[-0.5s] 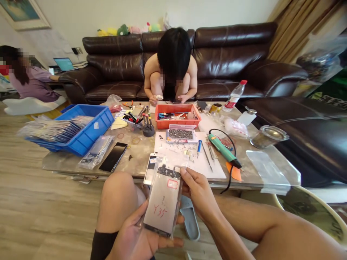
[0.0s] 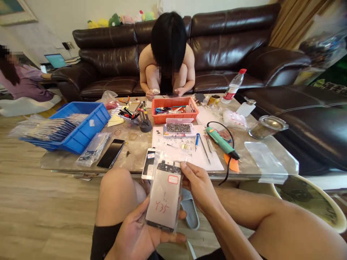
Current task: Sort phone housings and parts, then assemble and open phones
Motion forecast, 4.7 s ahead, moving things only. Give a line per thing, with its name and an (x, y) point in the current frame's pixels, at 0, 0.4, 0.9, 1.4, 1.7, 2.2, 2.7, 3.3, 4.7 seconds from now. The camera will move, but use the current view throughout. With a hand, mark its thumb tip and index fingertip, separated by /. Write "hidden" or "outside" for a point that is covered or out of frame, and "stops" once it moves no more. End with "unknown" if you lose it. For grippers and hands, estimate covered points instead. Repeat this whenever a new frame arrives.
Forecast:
clear plastic bag of phone housings: (165, 195) (167, 198) (168, 192) (169, 193) (175, 195) (184, 197) (187, 197) (197, 197) (167, 199)
left hand: (152, 195)/(172, 192) (153, 197)/(172, 193) (155, 202)/(166, 190) (159, 212)/(167, 189) (173, 222)/(172, 190) (184, 213)/(177, 193) (181, 215)/(177, 197) (176, 213)/(169, 189) (148, 167)/(155, 166)
right hand: (180, 161)/(173, 171) (180, 162)/(174, 174) (179, 164)/(172, 172) (180, 163)/(172, 173) (183, 163)/(173, 162) (190, 163)/(179, 162) (193, 164)/(186, 168) (212, 165)/(205, 168) (186, 215)/(184, 203)

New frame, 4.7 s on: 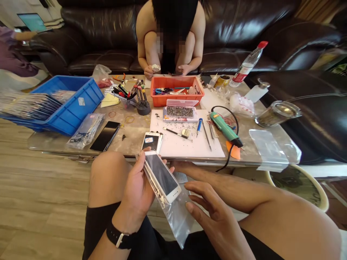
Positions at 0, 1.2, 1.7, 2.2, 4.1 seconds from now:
clear plastic bag of phone housings: (164, 184) (175, 196) (175, 197) (160, 197) (196, 223)
left hand: (145, 152)/(152, 150) (167, 172)/(163, 156) (163, 168)/(161, 156) (150, 162)/(160, 168) unknown
right hand: (185, 201)/(182, 188) (167, 207)/(177, 174) (186, 189)/(183, 191) (171, 235)/(168, 197) (198, 211)/(203, 228)

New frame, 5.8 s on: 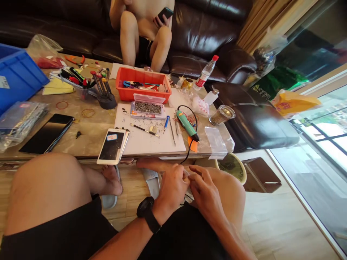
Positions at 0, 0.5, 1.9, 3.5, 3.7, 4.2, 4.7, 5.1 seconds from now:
clear plastic bag of phone housings: (186, 178) (187, 178) (168, 179) (147, 222) (146, 224) (140, 224) (135, 218) (136, 218)
white phone housing with blue-bordered sticker: hidden hidden hidden (168, 196) (166, 195) (160, 189) stops
left hand: (180, 177)/(184, 181) (167, 170)/(168, 169) (154, 166)/(152, 168) (154, 173)/(166, 174) (154, 174)/(172, 175) (150, 175)/(168, 170) (142, 169)/(160, 165) (141, 169)/(162, 163)
right hand: (191, 179)/(187, 178) (198, 180)/(193, 172) (186, 182)/(180, 178) (184, 223)/(177, 222) (183, 223)/(177, 219) (175, 194)/(170, 202) (175, 189)/(170, 202) (175, 188)/(170, 201)

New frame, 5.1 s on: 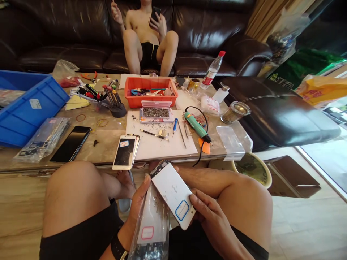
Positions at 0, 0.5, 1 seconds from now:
left hand: (153, 174)/(173, 167) (152, 177)/(166, 170) (157, 175)/(158, 159)
right hand: (189, 193)/(185, 207) (190, 193)/(186, 208) (187, 188)/(179, 199)

